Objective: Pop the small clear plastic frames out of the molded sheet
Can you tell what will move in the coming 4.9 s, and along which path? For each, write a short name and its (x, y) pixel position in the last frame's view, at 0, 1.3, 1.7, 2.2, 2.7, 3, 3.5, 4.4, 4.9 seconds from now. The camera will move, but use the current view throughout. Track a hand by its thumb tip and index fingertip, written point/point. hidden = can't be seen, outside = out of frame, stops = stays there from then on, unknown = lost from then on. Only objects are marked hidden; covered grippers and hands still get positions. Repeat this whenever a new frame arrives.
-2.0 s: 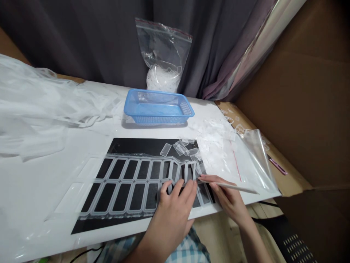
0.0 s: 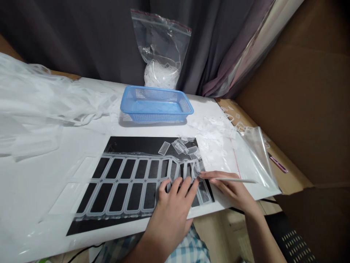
long white craft knife: (230, 180) (258, 192) (243, 200) (244, 200) (243, 201) (251, 235) (234, 243) (260, 193) (196, 230)
left hand: (196, 211)/(198, 182) (195, 207)/(200, 189) (197, 214)/(204, 209) (198, 215)/(205, 208) (199, 213)/(205, 207) (198, 213)/(204, 207) (200, 213)/(203, 207) (199, 210)/(212, 202) (91, 232)/(107, 210)
right hand: (210, 180)/(201, 179) (235, 187)/(223, 184) (224, 202)/(211, 201) (222, 201)/(211, 201) (222, 203)/(211, 203) (219, 218)/(209, 211) (214, 213)/(206, 207) (236, 185)/(224, 179) (185, 230)/(171, 222)

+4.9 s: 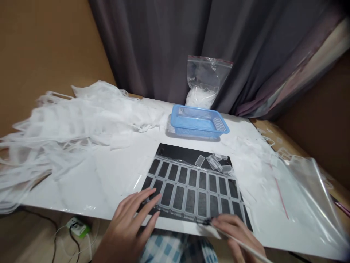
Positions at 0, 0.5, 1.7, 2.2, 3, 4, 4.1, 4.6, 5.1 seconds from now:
translucent molded sheet of frames: (189, 189) (185, 190) (196, 195) (193, 194) (190, 194) (192, 196) stops
long white craft knife: (241, 245) (266, 240) (305, 224) (232, 205) (190, 217) (207, 127) (208, 128) (206, 143) (201, 158)
blue plastic basket: (199, 123) (199, 123) (199, 123) (199, 123) (199, 123) (196, 120) (196, 120) (196, 126) (199, 131)
left hand: (154, 211)/(164, 198) (174, 231)/(182, 216) (167, 225)/(176, 209) (153, 211)/(170, 200) (151, 211)/(167, 201) stops
right hand: (229, 240)/(214, 228) (247, 233)/(236, 218) (279, 201)/(294, 207) (199, 194)/(190, 186) (177, 205)/(164, 201) (194, 125)/(194, 128) (194, 126)/(193, 128) (193, 134)/(191, 131) (179, 160)/(177, 166)

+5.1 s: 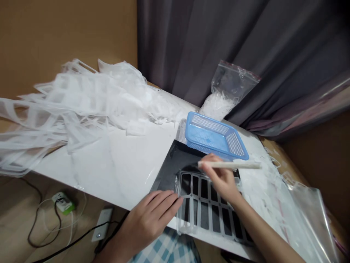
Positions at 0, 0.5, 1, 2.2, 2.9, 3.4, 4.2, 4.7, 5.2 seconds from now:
long white craft knife: (229, 165) (221, 186) (215, 224) (241, 175) (227, 198) (229, 220) (284, 195) (254, 180) (231, 189)
small clear plastic frame: hidden hidden hidden hidden hidden (202, 188) (232, 168) (206, 160) (206, 160)
left hand: (164, 207)/(183, 200) (180, 213)/(193, 206) (178, 214)/(192, 207) (189, 218)/(202, 209) (193, 220)/(206, 208) (188, 218)/(205, 210) (186, 223)/(203, 209) (192, 231)/(206, 204) (192, 233)/(208, 201)
right hand: (203, 162)/(199, 167) (202, 191)/(200, 197) (199, 204)/(192, 202) (220, 178)/(219, 184) (210, 199)/(206, 203) (215, 190)/(211, 194) (250, 166)/(248, 167) (229, 183)/(228, 189) (217, 197)/(218, 202)

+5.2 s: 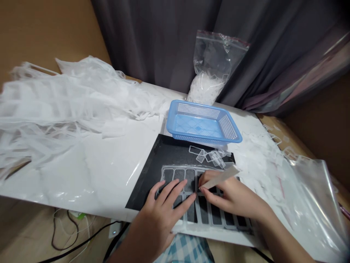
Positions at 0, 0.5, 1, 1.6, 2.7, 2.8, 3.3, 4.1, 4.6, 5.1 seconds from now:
translucent molded sheet of frames: (202, 195) (202, 195) (202, 195) (200, 194) (206, 190) (207, 190) (207, 192) (198, 196) (197, 186) (199, 186)
long white craft knife: (219, 179) (208, 223) (218, 181) (221, 228) (255, 165) (258, 162) (291, 161) (202, 180) (199, 160) (189, 188)
left hand: (184, 228)/(196, 195) (185, 221)/(196, 194) (181, 218)/(196, 195) (186, 223)/(196, 194) (184, 224)/(197, 194) (185, 223)/(197, 193) (170, 216)/(197, 192) (144, 210)/(158, 203) (139, 217)/(149, 215) (137, 210)/(155, 200)
right hand: (204, 190)/(205, 195) (196, 194)/(199, 199) (203, 189)/(207, 196) (204, 196)/(201, 202) (230, 155)/(226, 153) (232, 155)/(227, 153) (254, 150)/(248, 151) (173, 196)/(174, 204) (177, 164)/(177, 170) (164, 194)/(164, 202)

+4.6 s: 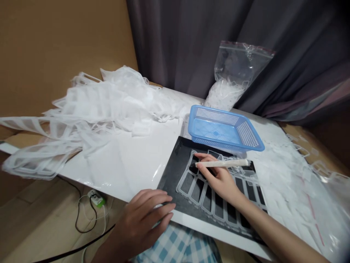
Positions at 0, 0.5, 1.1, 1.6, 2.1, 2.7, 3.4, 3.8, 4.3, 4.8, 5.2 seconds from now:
long white craft knife: (222, 164) (214, 189) (209, 235) (260, 170) (225, 188) (227, 213) (250, 176) (238, 180) (227, 191) (223, 247) (227, 247)
left hand: (167, 209)/(176, 208) (163, 203)/(179, 196) (159, 202)/(179, 196) (158, 204)/(180, 196) (174, 207)/(188, 206) (179, 211)/(189, 209) (174, 206)/(189, 208) (189, 217)/(199, 215) (193, 214)/(203, 213) (190, 213)/(199, 216) (186, 213)/(200, 214)
right hand: (199, 165)/(199, 170) (189, 191)/(189, 199) (189, 199)/(182, 200) (238, 153)/(234, 152) (201, 198)/(203, 208) (199, 209)/(198, 216) (235, 157)/(235, 161) (216, 194)/(217, 200) (210, 205)/(213, 211) (202, 218)/(209, 223) (204, 216)/(209, 221)

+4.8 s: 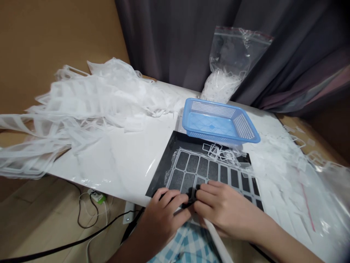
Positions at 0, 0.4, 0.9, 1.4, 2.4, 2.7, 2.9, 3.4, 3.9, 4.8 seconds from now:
long white craft knife: (215, 238) (219, 238) (221, 188) (229, 200) (230, 195) (226, 196) (229, 215) (227, 198) (231, 216) (240, 218)
left hand: (183, 207)/(192, 210) (180, 207)/(193, 207) (184, 209)/(196, 204) (179, 207)/(196, 204) (177, 207)/(193, 202) (179, 208)/(192, 203) (180, 209)/(192, 203) (178, 207)/(192, 203) (177, 206)/(192, 204) (181, 204)/(194, 202)
right hand: (195, 211)/(202, 216) (197, 209)/(202, 214) (202, 200)/(210, 207) (205, 205)/(213, 212) (202, 197)/(211, 210) (198, 200)/(208, 212) (197, 201)/(202, 213) (199, 197)/(209, 213) (197, 203)/(202, 215) (205, 208)/(202, 207)

